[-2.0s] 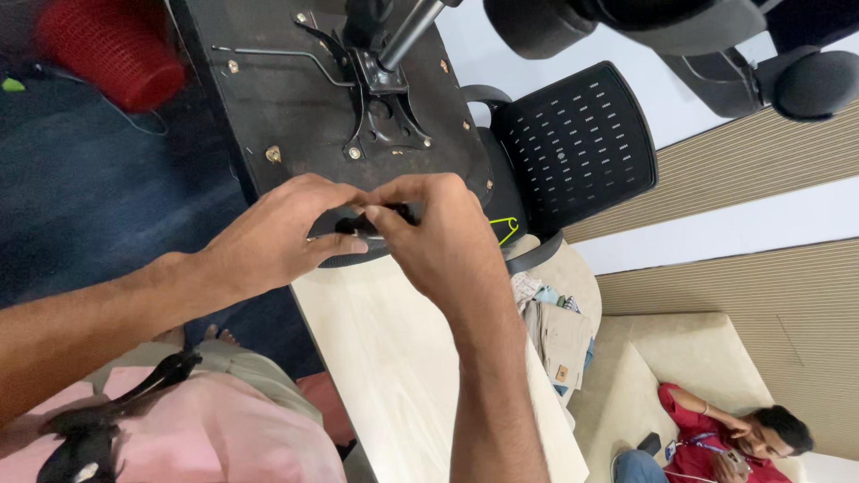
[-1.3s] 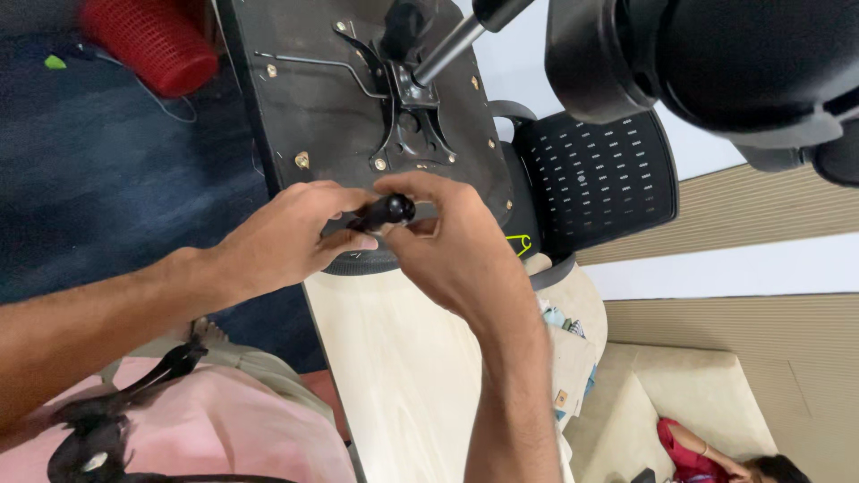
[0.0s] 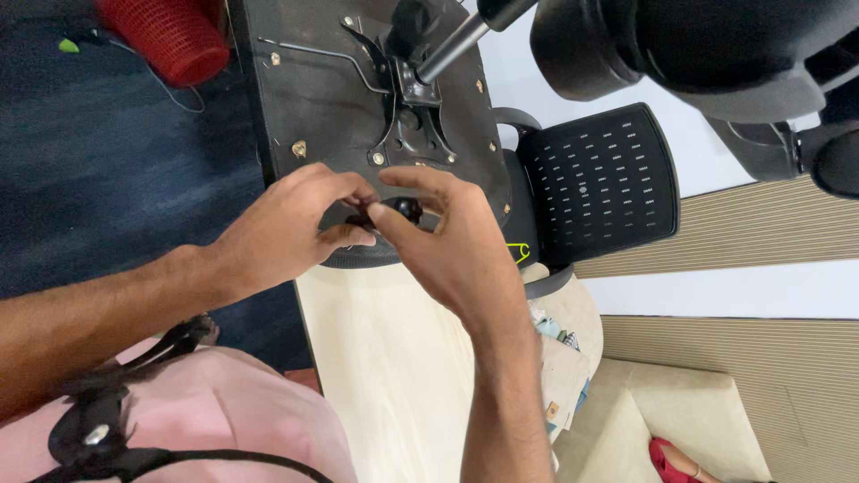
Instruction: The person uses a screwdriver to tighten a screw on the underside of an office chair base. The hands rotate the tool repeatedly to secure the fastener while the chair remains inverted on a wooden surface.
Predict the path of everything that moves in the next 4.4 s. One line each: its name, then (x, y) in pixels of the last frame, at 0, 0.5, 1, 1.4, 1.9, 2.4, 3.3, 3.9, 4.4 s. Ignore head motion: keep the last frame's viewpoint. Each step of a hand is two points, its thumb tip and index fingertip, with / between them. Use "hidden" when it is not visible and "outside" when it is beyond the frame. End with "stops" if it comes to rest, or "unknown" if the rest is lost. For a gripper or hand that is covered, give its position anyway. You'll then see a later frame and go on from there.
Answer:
black-handled screwdriver: (384, 215) (377, 215) (378, 219) (376, 222) (364, 209) (380, 211) (375, 218) (373, 221) (370, 210)
left hand: (368, 245)/(367, 208) (372, 248)/(365, 205) (378, 245)/(367, 210) (376, 243)/(371, 225) (375, 233)/(369, 212) (376, 232)/(385, 203) (392, 247)/(388, 199) (386, 253)/(383, 207) (383, 234)/(371, 211)
right hand: (367, 196)/(379, 161) (390, 216)/(397, 201) (385, 231)/(363, 199) (399, 204)/(417, 215) (371, 197)/(414, 169) (375, 208)/(366, 171) (401, 218)/(417, 221) (360, 192)/(371, 163) (348, 212)/(354, 170)

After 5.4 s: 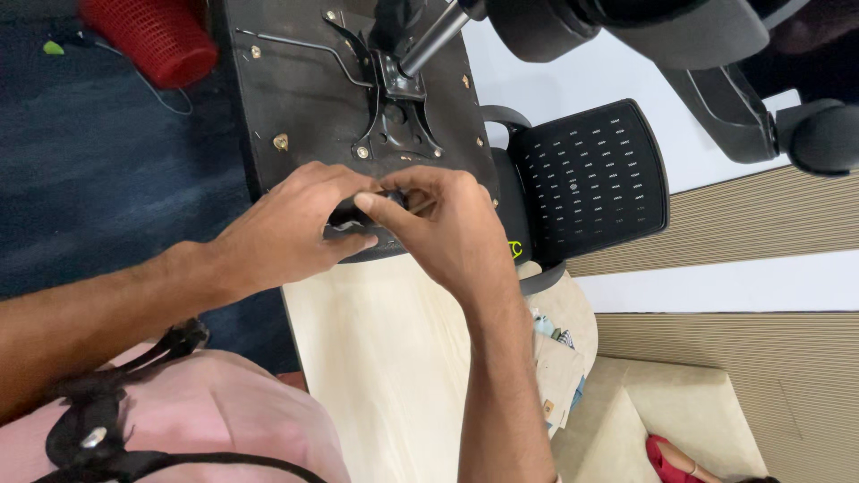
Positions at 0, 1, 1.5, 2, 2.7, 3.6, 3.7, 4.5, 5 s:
left hand: (373, 241)/(378, 193) (367, 229)/(373, 192) (367, 234)/(366, 207) (369, 232)/(363, 207) (370, 231)/(362, 200) (367, 236)/(363, 204) (366, 234)/(363, 208) (363, 229)/(360, 205) (371, 233)/(375, 216)
right hand: (382, 217)/(398, 205) (366, 199)/(365, 161) (381, 208)/(385, 177) (376, 168)/(405, 215) (362, 203)/(389, 193) (367, 206)/(391, 183) (364, 196)/(393, 191) (381, 160)/(391, 209) (378, 222)/(379, 191)

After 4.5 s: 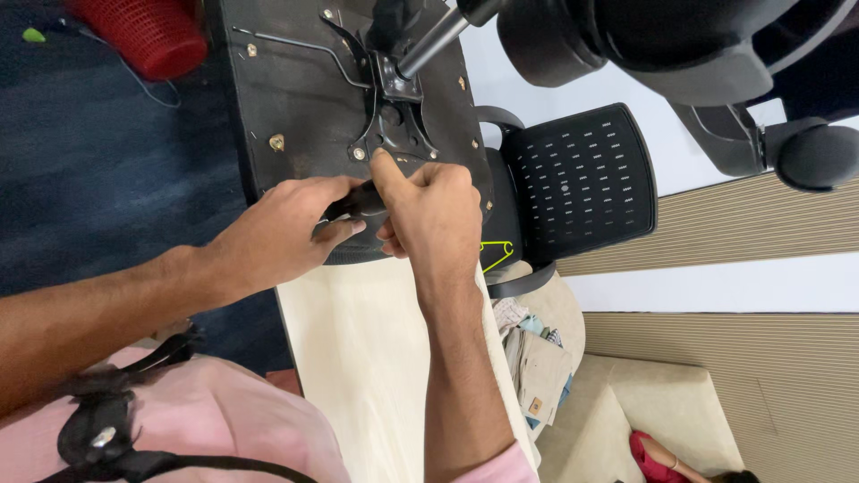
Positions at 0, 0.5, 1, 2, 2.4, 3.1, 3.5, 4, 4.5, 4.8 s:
black-handled screwdriver: (358, 203) (375, 211) (365, 208) (365, 211) (361, 217) (366, 205) (368, 202) (360, 189) (352, 180) (354, 192)
left hand: (363, 226)/(360, 202) (371, 230)/(375, 213) (369, 234)/(366, 225) (356, 235)/(348, 233) (358, 238)/(363, 216) (364, 221)/(374, 203) (358, 223)/(359, 200) (363, 220)/(348, 212) (367, 210)/(367, 181) (368, 224)/(362, 192)
right hand: (382, 158)/(392, 207) (379, 220)/(379, 188) (366, 194)/(398, 219) (348, 211)/(409, 227) (368, 182)/(407, 213) (380, 215)/(396, 202) (342, 190)/(383, 149) (361, 192)/(346, 170) (378, 194)/(370, 146) (364, 184)/(379, 164)

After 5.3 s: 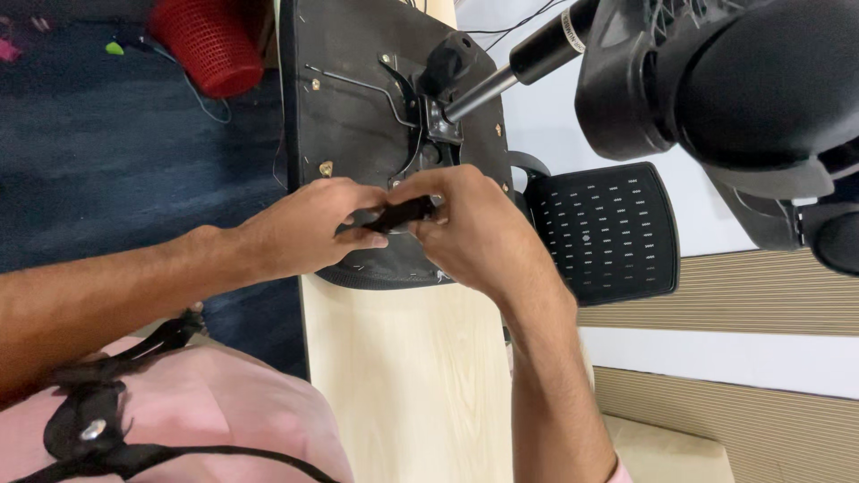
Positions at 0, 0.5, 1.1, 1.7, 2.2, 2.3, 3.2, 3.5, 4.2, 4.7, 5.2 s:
left hand: (390, 244)/(396, 214) (381, 246)/(386, 220) (380, 252)/(376, 217) (383, 262)/(380, 224) (379, 252)/(386, 216) (375, 251)/(379, 216) (380, 261)/(374, 221) (385, 259)/(384, 224) (375, 256)/(364, 212) (379, 263)/(372, 222) (386, 254)/(392, 220)
right hand: (410, 215)/(386, 186) (381, 222)/(372, 193) (391, 220)/(414, 216) (387, 227)/(395, 204) (410, 239)/(390, 200) (396, 223)/(406, 196) (382, 209)/(408, 194) (398, 233)/(379, 198) (398, 229)/(413, 228) (389, 228)/(377, 198) (392, 227)/(377, 190)

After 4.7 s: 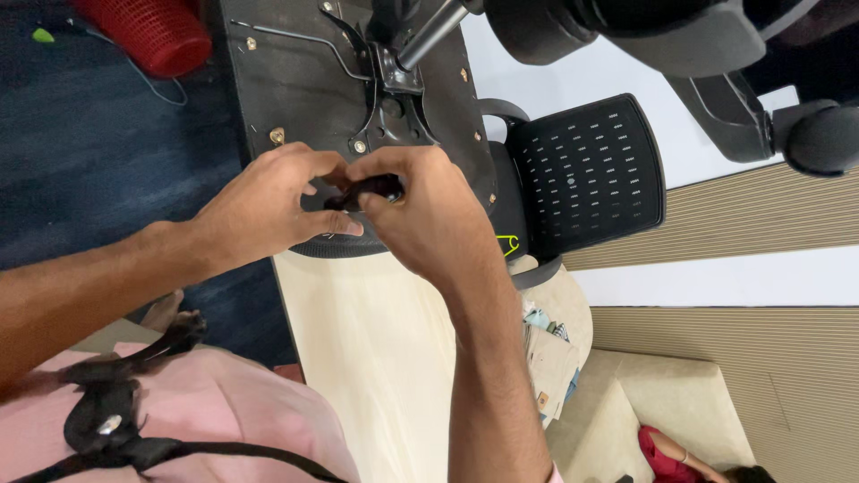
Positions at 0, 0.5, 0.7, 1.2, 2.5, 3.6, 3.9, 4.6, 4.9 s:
black-handled screwdriver: (362, 193) (367, 190) (364, 193) (368, 191) (358, 182) (358, 181) (373, 188) (368, 187) (362, 173)
left hand: (357, 231)/(345, 191) (362, 220)/(364, 187) (355, 226)/(350, 185) (360, 220)/(363, 185) (353, 213)/(356, 178) (357, 216)/(360, 189) (353, 219)/(355, 192) (360, 225)/(360, 179) (357, 206)/(365, 170)
right hand: (356, 190)/(342, 161) (358, 186)/(339, 152) (371, 191)/(384, 194) (362, 184)/(342, 153) (361, 184)/(351, 157) (357, 177)/(363, 143) (381, 195)/(369, 168) (374, 185)/(375, 170) (372, 186)/(371, 142)

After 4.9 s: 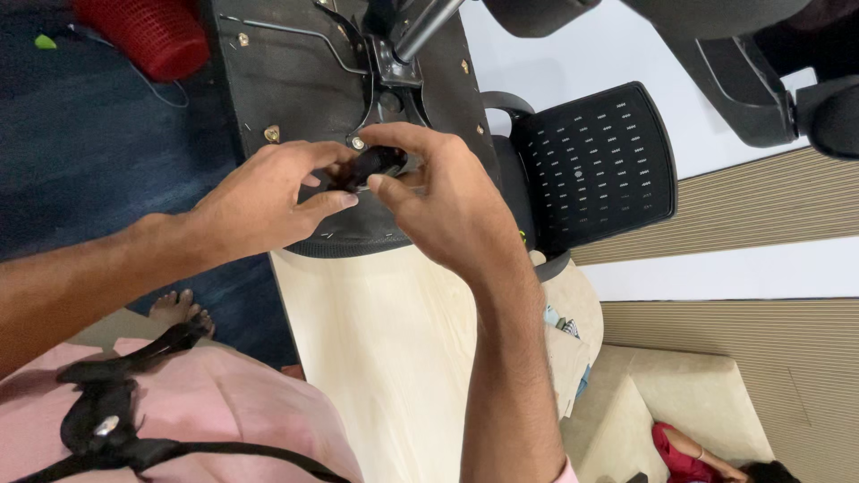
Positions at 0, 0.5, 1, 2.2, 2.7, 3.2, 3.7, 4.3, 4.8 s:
black-handled screwdriver: (365, 169) (356, 173) (357, 182) (358, 183) (349, 183) (349, 189) (340, 182) (354, 175) (345, 177)
left hand: (360, 202)/(368, 166) (361, 208)/(354, 193) (370, 210)/(361, 175) (362, 214)/(361, 191) (352, 213)/(365, 174) (356, 216)/(358, 188) (357, 214)/(345, 180) (349, 206)/(353, 180) (338, 209)/(339, 185)
right hand: (375, 182)/(374, 137) (361, 170)/(360, 132) (361, 185)/(377, 159) (340, 179)/(347, 126) (354, 183)/(341, 144) (335, 175)/(349, 148) (365, 175)/(390, 166) (350, 171)/(330, 139) (345, 175)/(336, 136)

